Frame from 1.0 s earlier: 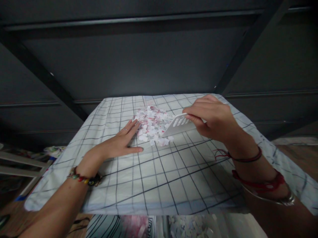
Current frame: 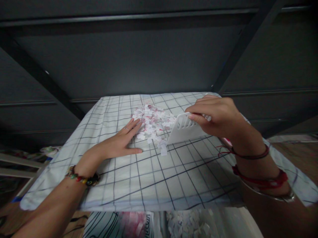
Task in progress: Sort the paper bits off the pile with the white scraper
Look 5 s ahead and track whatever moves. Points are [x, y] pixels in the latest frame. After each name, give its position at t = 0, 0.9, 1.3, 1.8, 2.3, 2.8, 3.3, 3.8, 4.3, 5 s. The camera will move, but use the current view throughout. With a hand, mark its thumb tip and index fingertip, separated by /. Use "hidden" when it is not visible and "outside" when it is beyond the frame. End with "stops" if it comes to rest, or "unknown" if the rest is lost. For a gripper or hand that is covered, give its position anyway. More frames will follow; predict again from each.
white slotted plastic scraper: [191, 129] [191, 135] [189, 131] [190, 128] [189, 133] [190, 132] [191, 132] [190, 139] [197, 145] [207, 154]
small clump of white paper bits: [163, 147] [166, 159] [166, 158] [166, 158] [166, 158] [166, 158] [166, 158] [168, 165] stops
right hand: [186, 115]/[192, 123] [185, 123]/[194, 131] [187, 118]/[196, 128] [187, 116]/[197, 126] [186, 120]/[197, 129] [187, 119]/[196, 128] [187, 118]/[197, 127] [184, 127]/[194, 135] unknown

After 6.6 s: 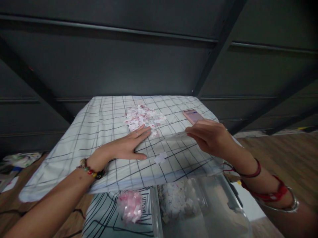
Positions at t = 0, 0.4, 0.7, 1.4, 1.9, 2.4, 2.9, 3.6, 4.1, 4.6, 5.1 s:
white slotted plastic scraper: [183, 138] [180, 146] [191, 160] [203, 168] [176, 121] [158, 117] [160, 122] [160, 120] stops
small clump of white paper bits: [160, 158] [162, 163] [173, 180] hidden hidden hidden hidden hidden hidden hidden hidden
left hand: [145, 159]/[153, 132] [147, 163]/[156, 135] [148, 169]/[161, 141] [150, 168]/[162, 144] [145, 136]/[149, 131] [131, 122]/[131, 117] [139, 133]/[129, 118] [141, 133]/[133, 119] [139, 126]/[131, 113] [138, 130]/[131, 117] [137, 136]/[122, 120]
right hand: [190, 133]/[187, 136] [188, 142]/[181, 146] [200, 151]/[193, 159] [219, 161]/[211, 167] [177, 113]/[175, 116] [163, 109]/[155, 111] [164, 116]/[154, 118] [166, 114]/[157, 116] [165, 113]/[157, 114] [166, 116]/[159, 118] [169, 115]/[161, 116]

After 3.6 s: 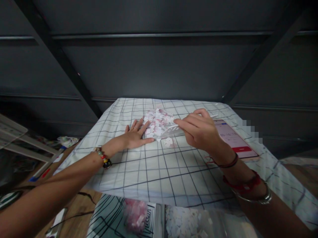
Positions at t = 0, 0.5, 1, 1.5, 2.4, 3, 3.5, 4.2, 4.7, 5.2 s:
white slotted plastic scraper: [177, 130] [176, 128] [176, 129] [178, 128] [180, 129] [180, 135] [180, 134] [183, 133] [183, 131] [181, 129]
small clump of white paper bits: hidden hidden [158, 142] [159, 145] [158, 148] [160, 148] [155, 148] stops
left hand: [155, 139]/[149, 122] [154, 131]/[148, 115] [152, 135]/[147, 120] [151, 141]/[139, 122] stops
right hand: [185, 123]/[174, 124] [184, 122]/[175, 122] [185, 126]/[176, 127] [189, 125]/[179, 125] [190, 125]/[183, 126] [191, 129]/[182, 130] [188, 130]/[179, 132] [192, 126]/[185, 129] stops

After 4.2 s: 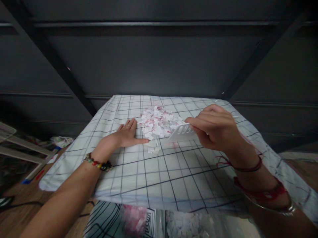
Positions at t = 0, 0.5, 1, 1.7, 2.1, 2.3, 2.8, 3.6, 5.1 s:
white slotted plastic scraper: [186, 133] [185, 130] [183, 128] [186, 131] [188, 131] [184, 133] [185, 134] [177, 138] [183, 132]
pink paper bit: hidden [168, 141] [167, 141] [165, 143] [167, 144] [167, 144] [169, 147] [176, 146] [179, 151]
right hand: [196, 125]/[188, 129] [198, 124]/[189, 126] [195, 124]/[186, 127] [196, 124]/[188, 128] [198, 124]/[193, 128] [194, 127]/[187, 130] [195, 126]/[189, 131] [191, 131]/[179, 132] [192, 127]/[185, 129]

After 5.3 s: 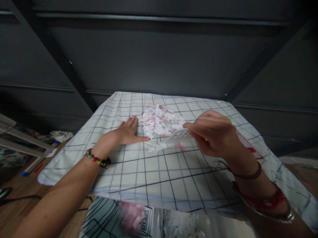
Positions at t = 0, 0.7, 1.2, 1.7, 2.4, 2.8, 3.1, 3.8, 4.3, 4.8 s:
white slotted plastic scraper: [183, 136] [175, 139] [175, 145] [174, 152] [182, 185] [181, 184] [192, 203] outside outside [209, 147]
small clump of white paper bits: [156, 147] [157, 153] [160, 156] [161, 163] [165, 173] [166, 174] [166, 183] [177, 198] hidden hidden
left hand: [149, 139]/[137, 118] [147, 142]/[135, 118] [139, 153]/[133, 122] [136, 167]/[137, 131] [141, 178]/[139, 145] [149, 188]/[151, 153] unknown
right hand: [193, 130]/[185, 132] [187, 138]/[174, 137] [191, 141]/[174, 143] [187, 145]/[176, 148] [199, 179]/[184, 183] [192, 179]/[181, 178] [209, 200]/[193, 199] [243, 230]/[220, 220] unknown

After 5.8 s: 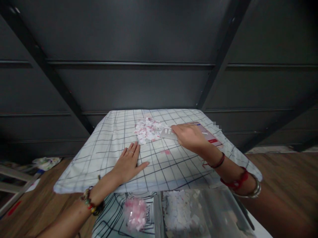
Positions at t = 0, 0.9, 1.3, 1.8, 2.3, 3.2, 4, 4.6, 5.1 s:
white slotted plastic scraper: [172, 134] [166, 140] [175, 145] [170, 153] [169, 161] [158, 176] [159, 133] [160, 133] [162, 132]
pink paper bit: [167, 152] [167, 152] [167, 152] [165, 159] [148, 175] hidden hidden hidden hidden
left hand: [149, 163]/[140, 145] [148, 162]/[139, 146] [146, 165]/[138, 147] [135, 168]/[126, 149] [122, 173]/[115, 153] [121, 172]/[113, 153] [146, 151]/[133, 135] [146, 150]/[133, 137] [146, 143]/[131, 135]
right hand: [177, 132]/[174, 135] [168, 137]/[165, 139] [181, 140]/[178, 145] [171, 143]/[171, 146] [164, 144]/[167, 149] [153, 156]/[157, 163] [164, 126]/[157, 127] [167, 131]/[159, 131] [171, 130]/[162, 130]

